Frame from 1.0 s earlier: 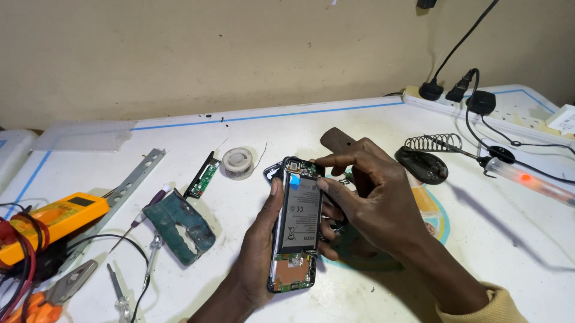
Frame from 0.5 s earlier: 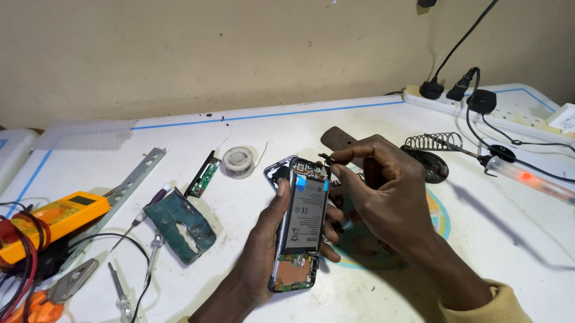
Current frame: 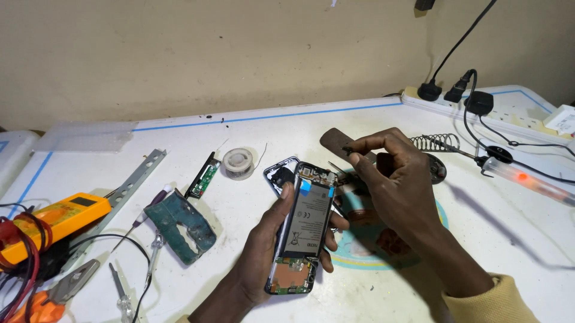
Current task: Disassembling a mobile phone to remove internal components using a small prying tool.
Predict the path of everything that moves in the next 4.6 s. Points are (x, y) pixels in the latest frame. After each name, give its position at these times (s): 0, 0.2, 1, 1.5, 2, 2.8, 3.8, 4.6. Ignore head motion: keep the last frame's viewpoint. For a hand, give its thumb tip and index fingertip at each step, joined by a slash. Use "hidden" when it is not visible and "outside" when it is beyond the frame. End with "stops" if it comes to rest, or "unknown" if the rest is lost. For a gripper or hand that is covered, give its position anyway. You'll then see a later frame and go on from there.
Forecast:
opened smartphone with exposed battery: (302, 229) (293, 221) (297, 221) (301, 224) (304, 227) (306, 233) stops
small black phone component: (349, 150) (340, 175) hidden hidden hidden hidden hidden hidden
left hand: (287, 189)/(340, 198) (266, 176)/(325, 182) (268, 182)/(323, 191) (277, 181)/(325, 194) (287, 184)/(327, 194) (337, 236)/(329, 205) (333, 225)/(326, 202) (314, 221)/(321, 195)
right hand: (355, 154)/(350, 151) (345, 181)/(342, 175) (334, 187)/(326, 195) (332, 192)/(337, 199) (335, 186)/(339, 192) (335, 185)/(342, 184) (337, 189)/(337, 171) (334, 190)/(330, 170)

